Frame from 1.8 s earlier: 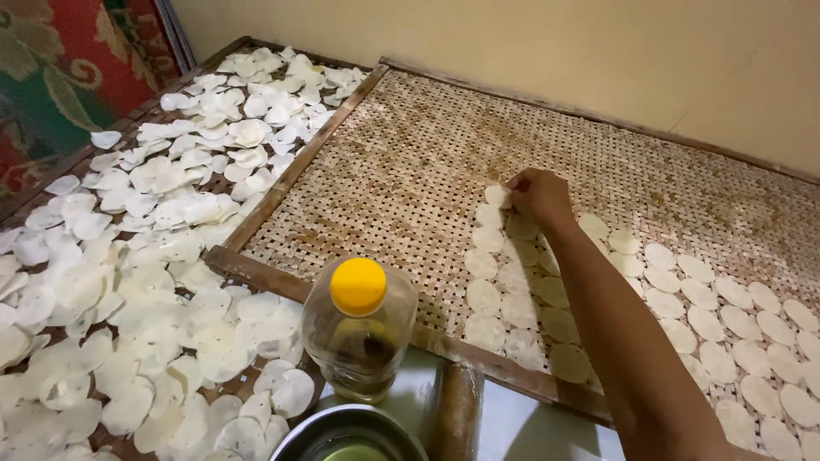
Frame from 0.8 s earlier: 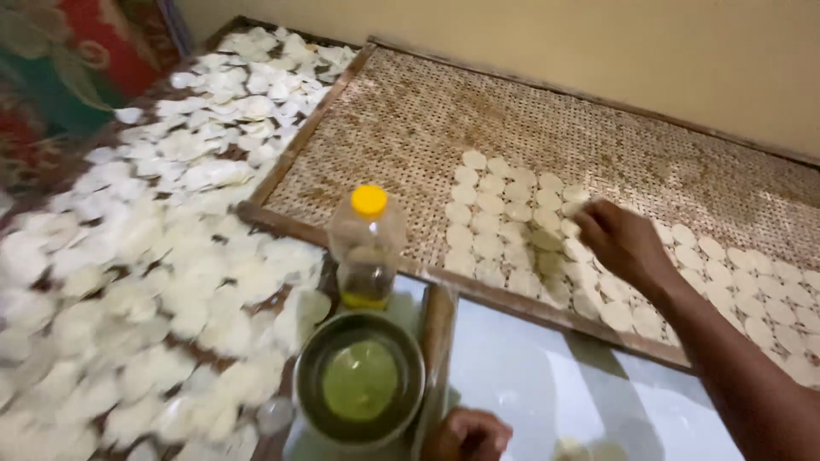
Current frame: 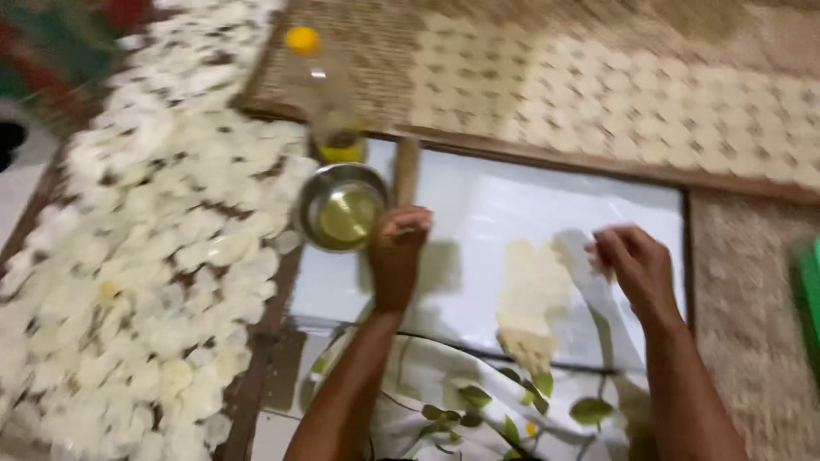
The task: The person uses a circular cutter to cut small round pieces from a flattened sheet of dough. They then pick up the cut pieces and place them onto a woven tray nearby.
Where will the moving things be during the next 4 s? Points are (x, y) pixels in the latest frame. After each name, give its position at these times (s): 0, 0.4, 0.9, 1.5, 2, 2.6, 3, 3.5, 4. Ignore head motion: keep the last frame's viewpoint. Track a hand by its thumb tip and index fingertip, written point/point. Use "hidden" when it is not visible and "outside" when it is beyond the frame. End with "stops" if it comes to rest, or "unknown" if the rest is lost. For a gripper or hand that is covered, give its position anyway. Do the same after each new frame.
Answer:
thin round dough piece: (550, 254) (550, 254) hidden hidden (546, 249) (498, 231) (491, 218) (503, 221) (492, 207)
left hand: (427, 224)/(427, 221) (431, 201)/(441, 207) (443, 222)/(446, 220) (464, 220)/(465, 218) (477, 235)/(481, 232) (481, 230)/(480, 228) (480, 227)/(475, 209) (494, 218)/(493, 206) (480, 218)/(477, 202)
right hand: (599, 237)/(594, 237) (575, 238)/(571, 228) (537, 239)/(527, 235) (534, 242)/(529, 237) (556, 241)/(554, 241) (512, 244)/(507, 239) (516, 243)/(503, 231) (523, 206)/(507, 207) (508, 199)/(503, 182)

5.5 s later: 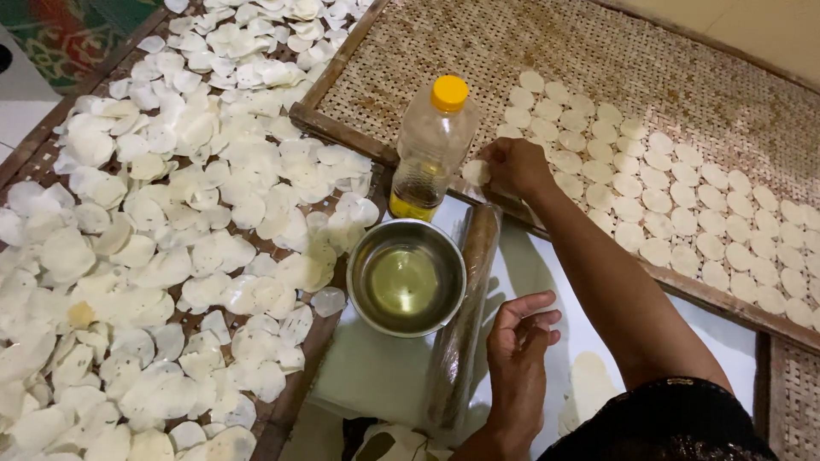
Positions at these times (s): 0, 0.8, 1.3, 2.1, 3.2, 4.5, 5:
thin round dough piece: (588, 368) (588, 368) (588, 368) (613, 355) (668, 347) (607, 337) (573, 183)
left hand: (543, 330)/(547, 302) (548, 335)/(549, 302) (542, 313)/(537, 294) (571, 316)/(581, 301) (595, 349)/(591, 318) (591, 325)/(581, 297) (551, 305)/(531, 271)
right hand: (494, 168)/(486, 161) (495, 173)/(493, 169) (556, 183)/(546, 181) (617, 348)/(607, 338) (669, 354)/(659, 340) (608, 318)/(598, 299) (593, 164)/(577, 158)

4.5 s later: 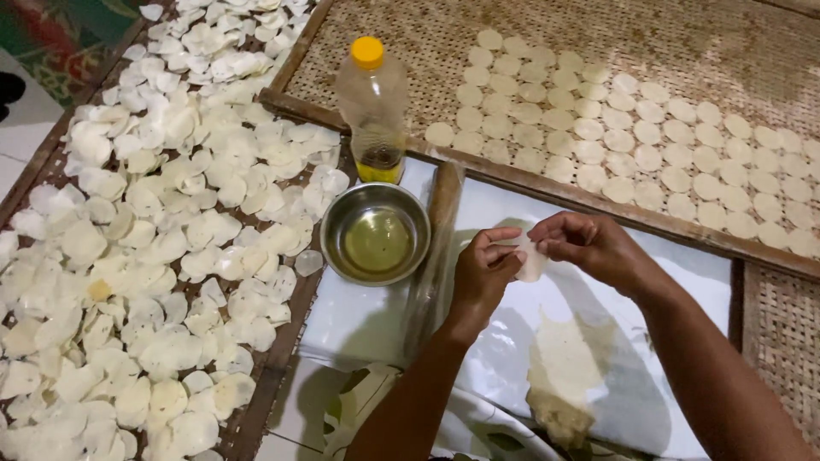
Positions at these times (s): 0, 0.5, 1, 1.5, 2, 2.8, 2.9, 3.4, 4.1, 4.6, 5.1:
thin round dough piece: (528, 260) (490, 130) (427, 108) (439, 116) (439, 116) (459, 116) stops
left hand: (522, 256)/(517, 234) (478, 238)/(467, 214) (471, 234)/(467, 220) (477, 240)/(472, 225) (481, 239)/(477, 225) (477, 239)/(474, 233) (474, 235)/(472, 229) (494, 236)/(489, 227) (509, 247)/(501, 232) stops
right hand: (542, 251)/(534, 235) (519, 115)/(509, 113) (445, 111)/(439, 101) (464, 118)/(456, 112) (461, 109)/(463, 108) (632, 275)/(627, 273) (632, 303)/(624, 298) (596, 294)/(582, 286) (547, 302)/(546, 292) (615, 288)/(607, 275) (622, 309)/(621, 310)

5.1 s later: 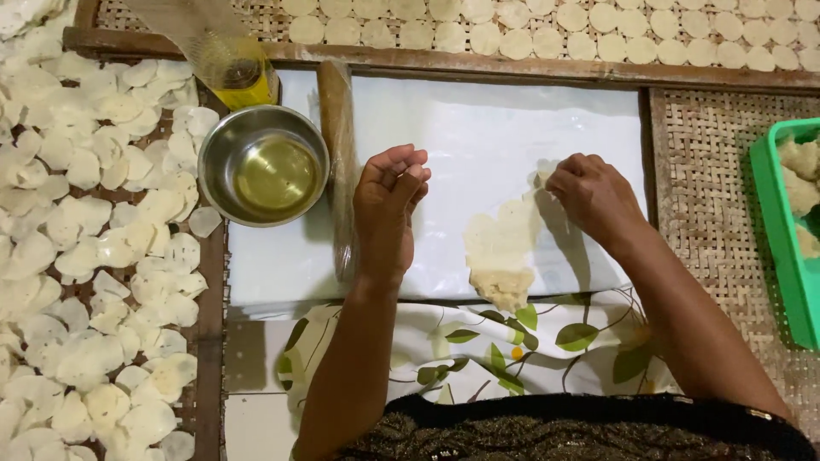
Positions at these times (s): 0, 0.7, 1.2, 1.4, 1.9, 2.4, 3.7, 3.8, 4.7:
small crumpled dough scrap: hidden hidden hidden hidden (533, 232) (539, 236) (572, 242) stops
left hand: (419, 168)/(407, 150) (424, 170)/(411, 149) (425, 171)/(413, 151) (426, 172)/(415, 152) (427, 171)/(414, 151) (427, 171)/(413, 151) (429, 182)/(420, 159) stops
right hand: (555, 185)/(555, 186) (550, 198)/(547, 193) (548, 197)/(547, 200) (562, 219)/(560, 220) (547, 237)/(542, 221) (549, 244)/(554, 237) (600, 217)/(589, 212) (584, 218)/(584, 213) (527, 228)/(525, 226)

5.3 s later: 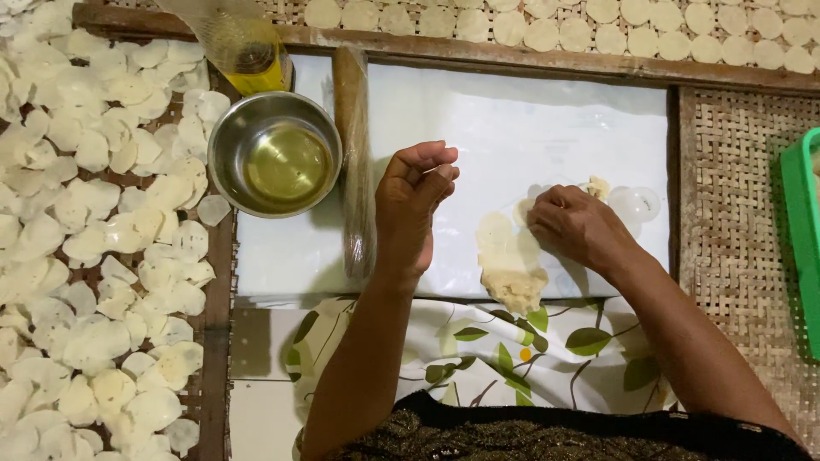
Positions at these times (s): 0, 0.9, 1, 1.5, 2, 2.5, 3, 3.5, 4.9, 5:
thin round dough piece: (525, 213) (531, 203) (535, 200) (517, 77) outside outside outside hidden hidden hidden
left hand: (452, 169)/(440, 147) (455, 171)/(443, 148) (454, 171)/(443, 147) (431, 169)/(429, 142) (395, 157)/(394, 139) (402, 159)/(399, 144) (397, 161)/(396, 144) (400, 164)/(397, 146) stops
right hand: (537, 225)/(540, 222) (552, 200)/(543, 199) (558, 192)/(546, 195) (549, 61)/(529, 56) outside outside outside outside outside outside

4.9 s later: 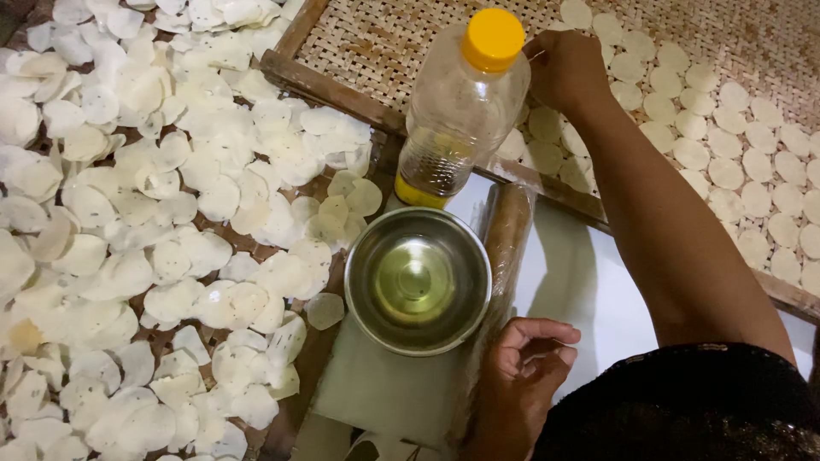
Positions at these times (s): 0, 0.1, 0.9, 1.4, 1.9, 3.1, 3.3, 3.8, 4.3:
left hand: (567, 363)/(565, 337) (568, 362)/(566, 337) (571, 365)/(569, 340) (570, 365)/(567, 340) (570, 367)/(568, 343) (576, 356)/(565, 332) (577, 358)/(563, 329) (589, 364)/(572, 331) (600, 374)/(586, 341)
right hand: (529, 68)/(529, 57) (524, 70)/(527, 63) (517, 70)/(524, 43) (525, 72)/(534, 54) (519, 76)/(535, 55) (693, 431)/(688, 419) (669, 448)/(667, 433) outside/(637, 460) outside

